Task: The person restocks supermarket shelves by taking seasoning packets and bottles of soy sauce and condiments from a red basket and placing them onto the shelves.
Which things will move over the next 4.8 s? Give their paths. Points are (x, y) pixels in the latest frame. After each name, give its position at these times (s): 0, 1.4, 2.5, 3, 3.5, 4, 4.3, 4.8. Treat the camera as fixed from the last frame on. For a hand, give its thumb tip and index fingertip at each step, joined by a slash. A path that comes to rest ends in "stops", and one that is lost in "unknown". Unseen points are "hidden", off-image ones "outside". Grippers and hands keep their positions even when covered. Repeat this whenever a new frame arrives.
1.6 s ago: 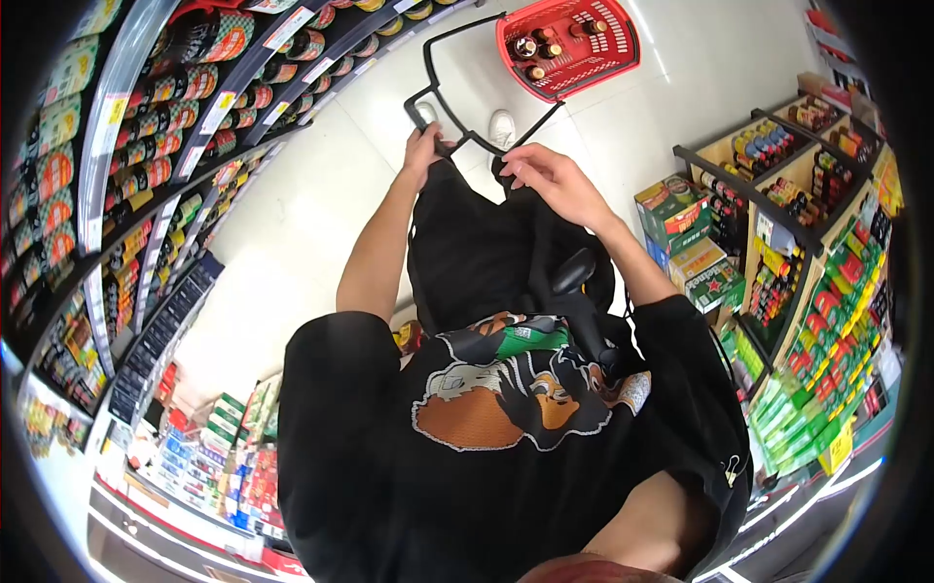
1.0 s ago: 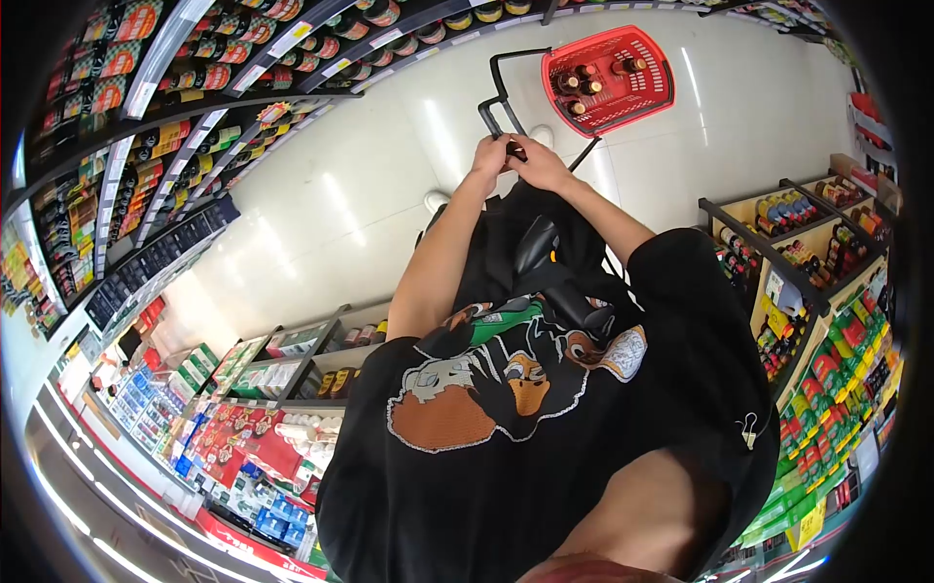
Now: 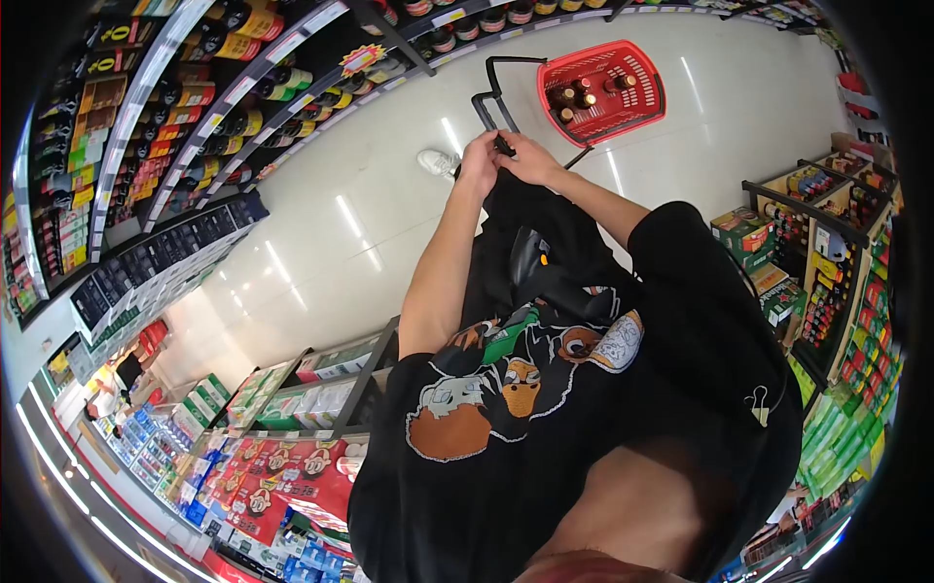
red shopping basket with black pull handle: (601, 92) (339, 171) stops
soy sauce bottle with yellow-red label and gold cap: (585, 101) (585, 101) (585, 101) (342, 179) (317, 192) (204, 260) (187, 262) (169, 278)
left hand: (493, 130)/(504, 132) (220, 240)/(229, 233) (259, 226)/(249, 217) (347, 181)/(339, 182) (304, 203)/(309, 202) (170, 261)/(184, 247) (148, 236)/(170, 223) (142, 262)/(156, 250)
right hand: (498, 159)/(501, 132) (234, 252)/(243, 242) (278, 230)/(283, 228) (308, 213)/(311, 209) (318, 223)/(320, 217) (221, 244)/(226, 232) (205, 301)/(209, 269) (191, 314)/(190, 278)

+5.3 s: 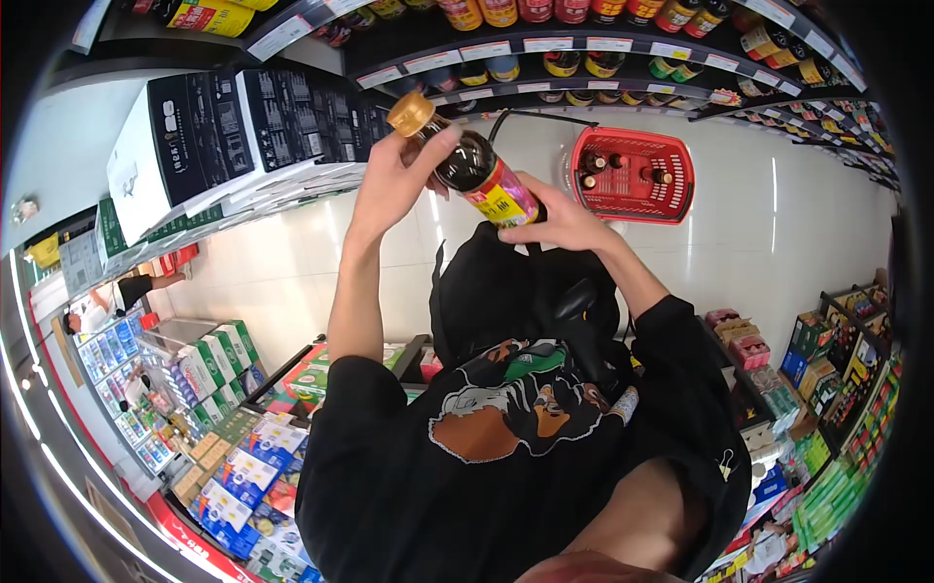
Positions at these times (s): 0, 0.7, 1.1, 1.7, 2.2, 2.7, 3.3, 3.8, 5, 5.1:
soy sauce bottle with yellow-red label and gold cap: (476, 171) (354, 41) hidden hidden hidden hidden hidden hidden hidden hidden
soy sauce bottle with purple label and gold cap: (590, 181) (590, 181) (590, 181) (590, 181) (590, 181) (590, 181) (609, 186) (692, 206) (485, 172) (460, 163)
left hand: (455, 138)/(457, 133) (403, 31)/(385, 21) outside (403, 11)/outside (453, 51)/(426, 58) (593, 194)/(583, 178) (602, 189)/(590, 194) (668, 175)/(657, 185) (467, 122)/(460, 139) (440, 110)/(436, 129)
right hand: (507, 240)/(493, 183) (411, 119)/(427, 93) (437, 132)/(441, 116) (483, 133)/(481, 122) (630, 189)/(619, 172) (680, 223)/(677, 215) (669, 240)/(666, 234) (713, 232)/(707, 206) (509, 240)/(513, 173) (485, 231)/(489, 163)

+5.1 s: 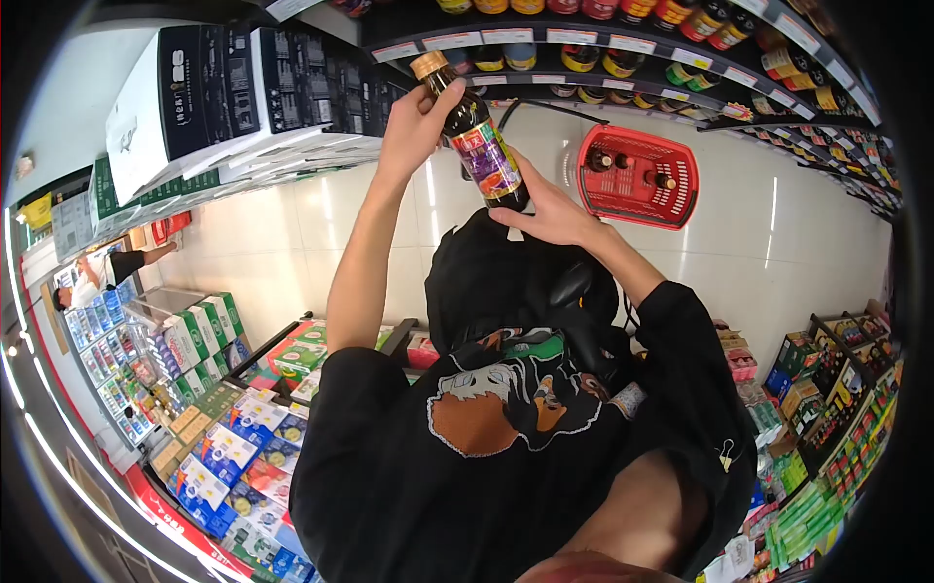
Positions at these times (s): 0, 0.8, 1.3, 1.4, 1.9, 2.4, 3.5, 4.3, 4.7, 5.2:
soy sauce bottle with purple label and gold cap: (477, 141) (379, 29) (386, 9) (390, 7) (383, 10) (378, 15) hidden hidden hidden hidden
dark soy sauce bottle with yellow label and red-topped cap: (622, 160) (622, 160) (622, 160) (622, 160) (622, 160) (622, 160) (622, 160) (634, 170) (675, 184) (741, 223)
left hand: (463, 85)/(455, 105) (393, 32)/(370, 16) outside outside outside (430, 104)/(425, 89) (633, 202)/(624, 191) (634, 169)/(622, 172) (664, 181)/(654, 181) (737, 189)/(725, 178)
right hand: (495, 214)/(505, 146) (386, 49)/(408, 22) (379, 48)/(407, 14) (381, 40)/(411, 8) (375, 45)/(405, 10) (469, 122)/(465, 111) (706, 195)/(697, 193) (698, 212)/(694, 207) (722, 218)/(716, 211) (776, 228)/(743, 228)

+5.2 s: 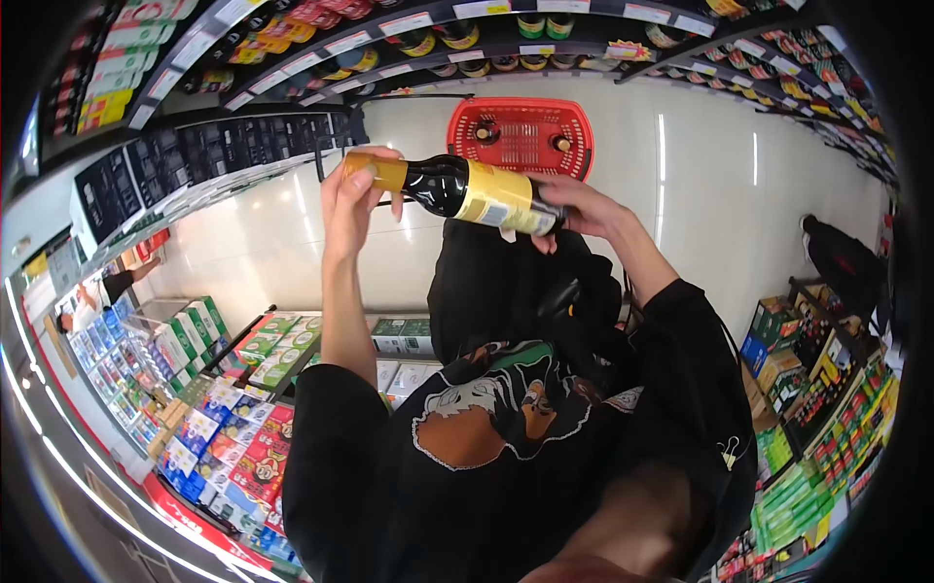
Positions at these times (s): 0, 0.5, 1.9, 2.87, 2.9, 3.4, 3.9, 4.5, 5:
dark soy sauce bottle with yellow label and red-topped cap: (467, 191) (430, 184) (412, 195) (713, 53) (721, 56) (723, 20) outside outside outside
left hand: (366, 170)/(393, 153) (337, 121)/(386, 126) (353, 120)/(395, 86) (746, 67)/(735, 30) (751, 71)/(746, 34) (756, 58)/(758, 33) outside outside outside
right hand: (544, 183)/(503, 192) (468, 257)/(475, 158) (424, 259)/(412, 229) (705, 73)/(683, 43) (712, 65)/(688, 42) (722, 13)/(699, 7) (713, 3)/(691, 1) outside outside

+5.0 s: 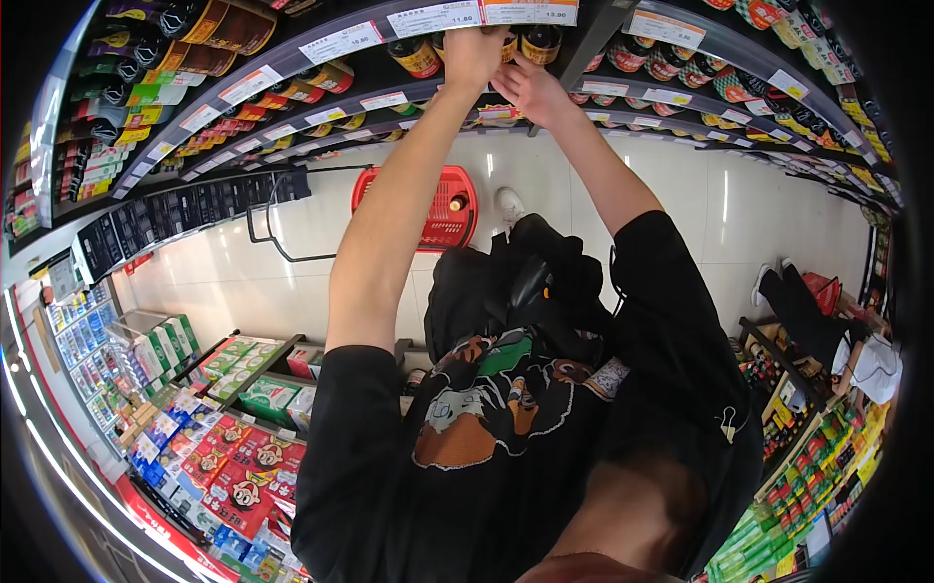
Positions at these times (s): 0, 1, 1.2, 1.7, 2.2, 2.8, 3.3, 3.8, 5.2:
soy sauce bottle with yellow-red label and gold cap: (457, 203) (457, 203) (457, 203) (455, 198) (429, 217) (334, 322) (326, 296) (286, 311) (179, 267)
left hand: (504, 22)/(495, 11) (437, 271)/(435, 269) (442, 251)/(436, 244) (467, 205)/(449, 199) (426, 225)/(422, 231) (254, 332)/(277, 303) (293, 300)/(322, 271) (267, 323)/(295, 303) (163, 283)/(162, 273)
right hand: (517, 52)/(502, 55) (418, 246)/(412, 246) (407, 233)/(403, 236) (461, 233)/(457, 238) (460, 251)/(461, 247) (382, 310)/(370, 297) (343, 353)/(334, 298) (312, 368)/(301, 313) (197, 281)/(190, 254)

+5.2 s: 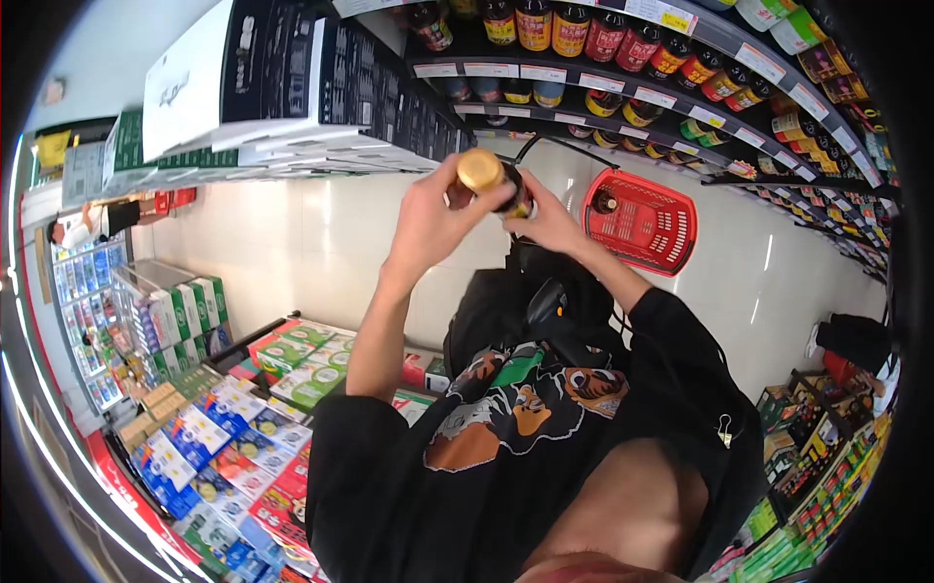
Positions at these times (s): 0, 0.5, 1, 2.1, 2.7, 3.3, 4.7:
soy sauce bottle with yellow-red label and gold cap: (499, 187) (457, 70) (444, 33) (464, 21) (467, 29) stops
left hand: (504, 200)/(487, 179) (463, 102)/(445, 75) (459, 38)/(447, 25) (460, 5)/(451, 11) (450, 33)/(420, 28) (450, 40)/(427, 29) (472, 50)/(470, 43)
right hand: (509, 226)/(504, 174) (483, 80)/(464, 86) (480, 44)/(464, 46) (471, 30)/(454, 30) (483, 53)/(470, 56) (497, 60)/(481, 63) (503, 40)/(495, 37)

